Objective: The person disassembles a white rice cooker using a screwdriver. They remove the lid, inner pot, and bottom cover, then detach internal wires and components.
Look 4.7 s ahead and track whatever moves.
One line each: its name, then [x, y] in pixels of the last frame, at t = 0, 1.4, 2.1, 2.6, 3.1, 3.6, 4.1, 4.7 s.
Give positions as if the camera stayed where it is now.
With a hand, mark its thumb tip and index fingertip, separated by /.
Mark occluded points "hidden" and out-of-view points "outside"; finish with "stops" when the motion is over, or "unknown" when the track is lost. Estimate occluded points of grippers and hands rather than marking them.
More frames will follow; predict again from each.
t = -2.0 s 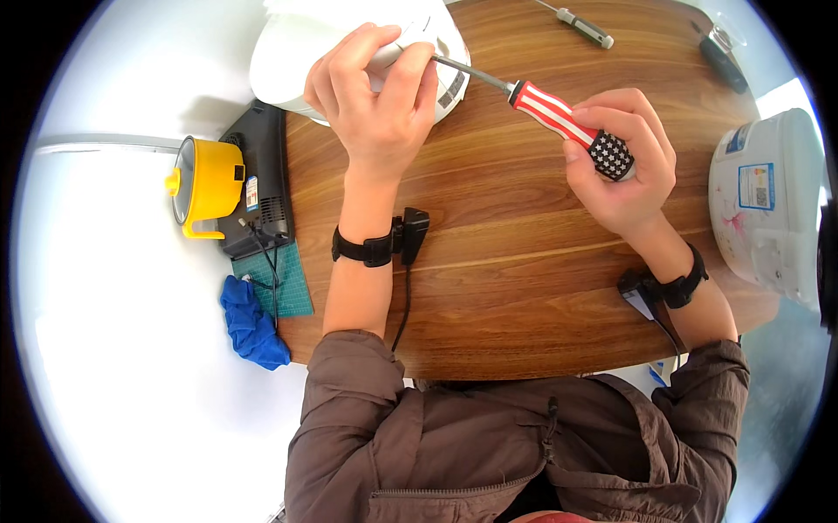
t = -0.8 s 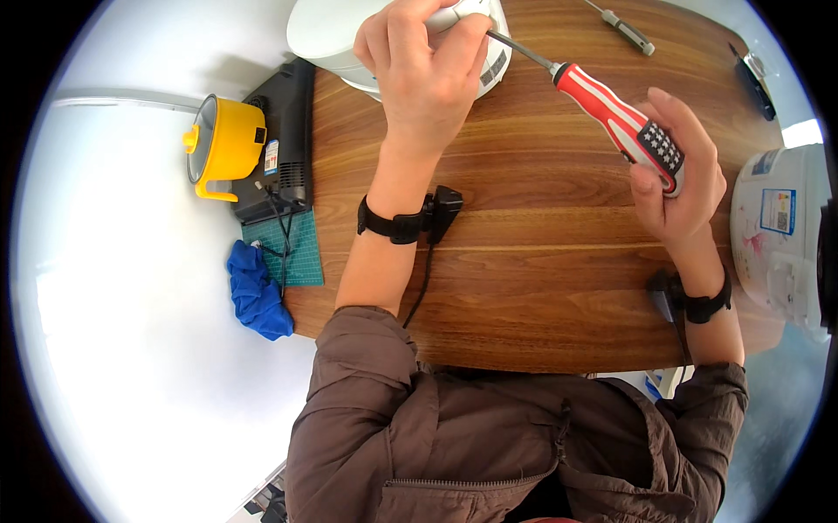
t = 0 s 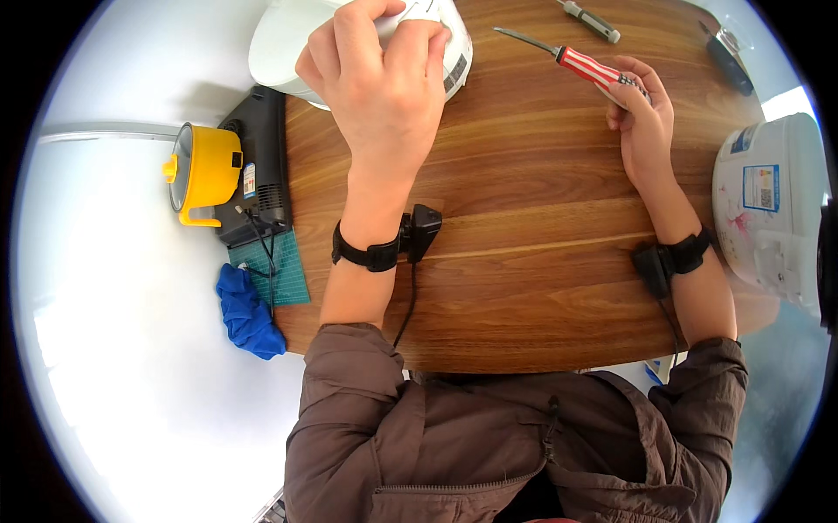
stars-and-stripes screwdriver: [589, 68] [621, 47] [605, 46] [602, 24] [548, 74] [474, 17] stops
left hand: [432, 40]/[435, 35] [590, 100]/[599, 87] [400, 44]/[381, 3] [426, 86]/[397, 15] [433, 76]/[393, 8] [440, 74]/[400, 3] [433, 70]/[381, 9] [382, 70]/[383, 7]
right hand: [613, 83]/[615, 57] [648, 64]/[632, 53] [639, 62]/[620, 50] [644, 41]/[624, 23] [498, 25]/[498, 20] [455, 25]/[465, 16] stops

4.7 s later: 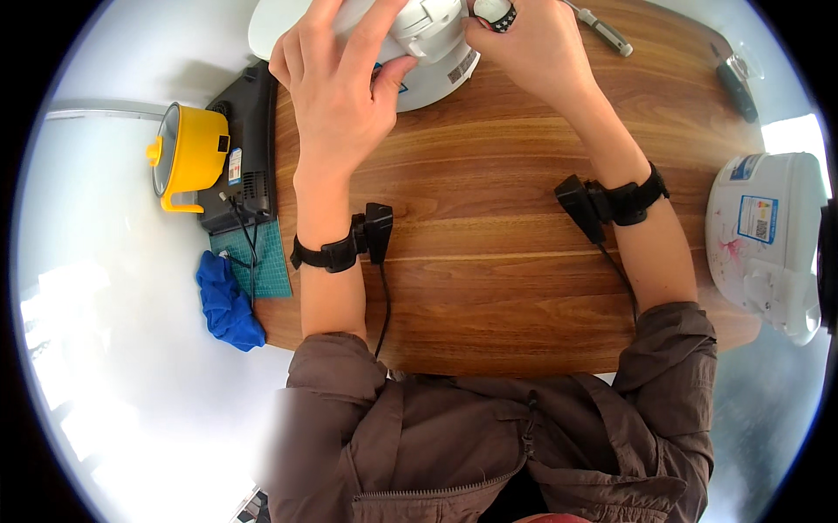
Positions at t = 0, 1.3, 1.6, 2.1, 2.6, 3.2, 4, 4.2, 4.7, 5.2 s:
stars-and-stripes screwdriver: [495, 13] [497, 32] [493, 31] [499, 31] [510, 23] [510, 25] [527, 36] [529, 38] [544, 28] [549, 22]
white rice cooker: [373, 39] [372, 44] [373, 43] [374, 45] [374, 45] [374, 46] [394, 44] stops
white plastic hinge cover: [440, 35] [440, 51] [437, 51] [441, 48] [454, 34] [459, 48] [482, 57] [486, 53] [498, 44] [511, 32]
left hand: [387, 61]/outside [421, 82]/[398, 5] [430, 82]/outside [428, 78]/outside [399, 80]/[406, 1] [405, 74]/outside [394, 62]/outside [401, 63]/outside [403, 60]/outside [395, 59]/outside
right hand: [473, 23]/[481, 11] [473, 43]/[475, 9] [473, 43]/[478, 13] [476, 43]/[476, 13] [486, 38]/[483, 11] [480, 33]/[483, 9] [492, 37]/[482, 18] [491, 34]/[483, 14] [505, 31]/[496, 11] [511, 26]/[505, 10]

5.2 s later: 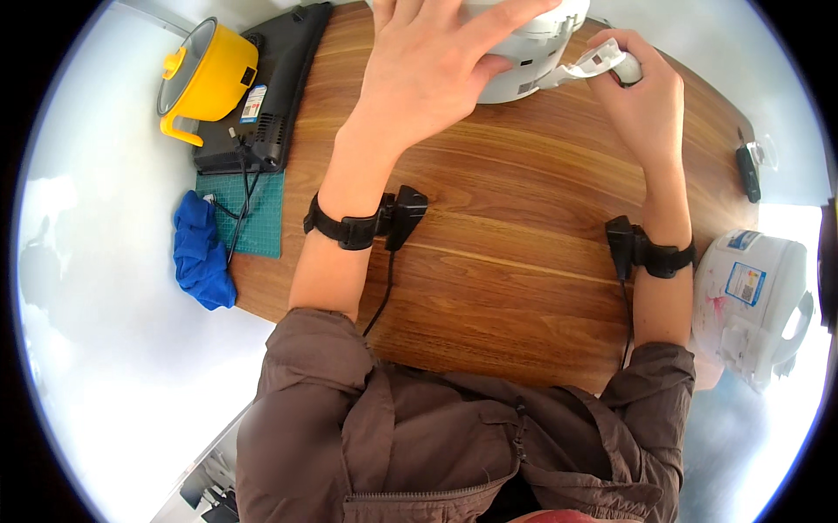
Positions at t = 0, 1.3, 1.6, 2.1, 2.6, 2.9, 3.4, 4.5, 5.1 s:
stars-and-stripes screwdriver: [628, 71] [673, 99] [648, 125] [636, 122] [624, 116] [648, 89] [649, 101] [671, 100] [700, 128]
white rice cooker: [484, 29] [494, 12] [495, 12] [488, 12] [482, 11] [480, 15] [481, 12] [489, 6] [487, 3]
white plastic hinge cover: [587, 64] [629, 105] [629, 105] [629, 105] [629, 105] [629, 105] [625, 101] [653, 80] [671, 93]
left hand: [485, 48]/outside [502, 57]/outside [502, 56]/outside [499, 56]/[554, 2] [474, 57]/outside [475, 57]/outside [471, 55]/outside [495, 56]/[550, 0] [487, 58]/[545, 7]
right hand: [594, 61]/[593, 44] [655, 111]/[661, 106] [643, 152]/[644, 128] [643, 137]/[636, 126] [636, 128]/[628, 118] [638, 99]/[641, 89] [633, 110]/[637, 98] [658, 99]/[667, 95] [686, 66]/[698, 61]

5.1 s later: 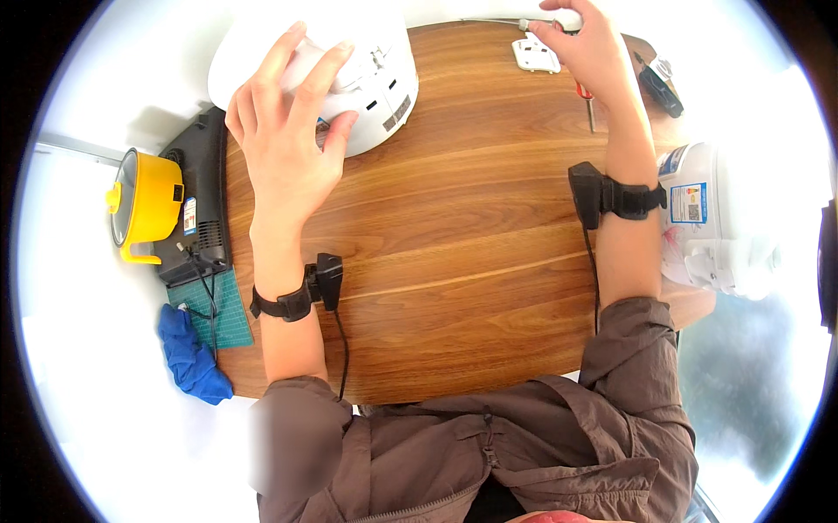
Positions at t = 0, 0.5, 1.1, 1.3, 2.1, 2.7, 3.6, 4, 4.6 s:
stars-and-stripes screwdriver: [580, 76] [526, 43] [526, 60] [521, 47] [523, 60] [491, 70] [440, 164] [445, 169] [445, 169]
left hand: [345, 115]/[358, 53] [341, 118]/[352, 54] [347, 116]/[341, 46] [345, 110]/[329, 42] [339, 87]/[310, 46] [278, 84]/[244, 49] [230, 87]/[215, 75] [282, 120]/[228, 70] [344, 124]/[249, 72]
right hand: [540, 24]/[553, 12] [489, 37]/[488, 24] [509, 16]/outside outside outside [443, 82]/[438, 65] [409, 191]/[394, 168] [403, 10]/outside [307, 3]/outside

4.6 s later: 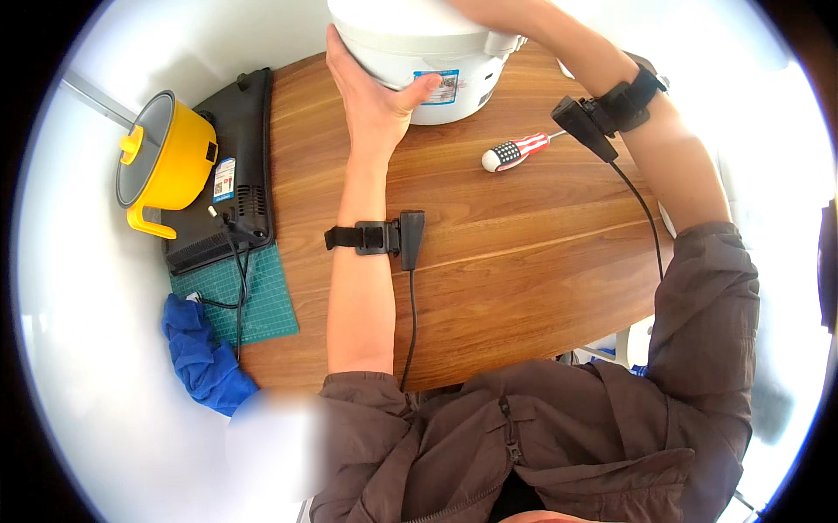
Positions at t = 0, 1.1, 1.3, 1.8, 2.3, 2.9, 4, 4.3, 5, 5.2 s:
left hand: [455, 90]/[332, 28] [474, 78]/[350, 26] [476, 71]/[351, 25] [476, 69]/[350, 19] [467, 62]/[360, 14] [484, 65]/[451, 44] [501, 72]/[470, 58] [521, 85]/[493, 68] [472, 100]/[453, 91] [490, 101]/[473, 97]

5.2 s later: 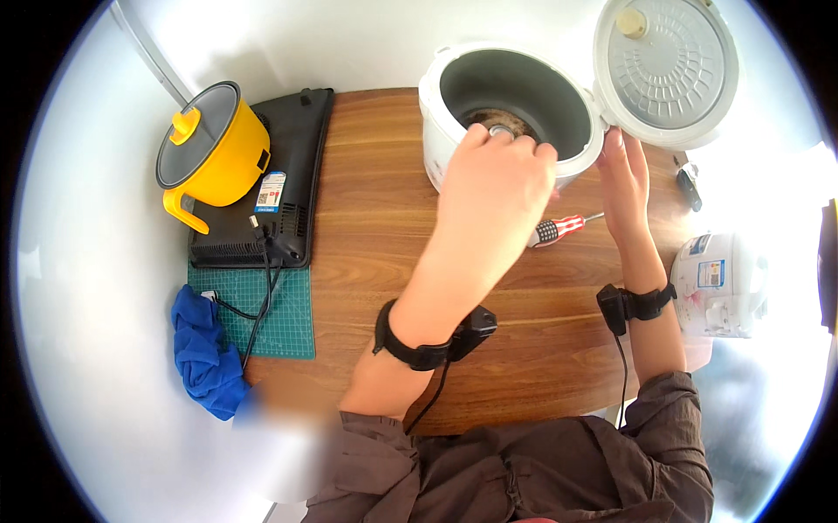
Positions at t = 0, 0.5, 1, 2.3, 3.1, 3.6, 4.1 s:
white rice cooker: [508, 124] [521, 134] [525, 135] [531, 143] [537, 139] [527, 136] [524, 138]
left hand: [546, 184]/[532, 178] [503, 170]/[495, 126] [526, 192]/[520, 176] [552, 216]/[530, 186] [545, 212]/[530, 175] [476, 193]/[486, 135] [464, 182]/[473, 151]
right hand: [617, 128]/[605, 107] [611, 89]/[584, 90] [600, 80]/[568, 80] [594, 76]/[562, 78] [583, 194]/[580, 183] [542, 260]/[539, 231] [540, 256]/[540, 229]

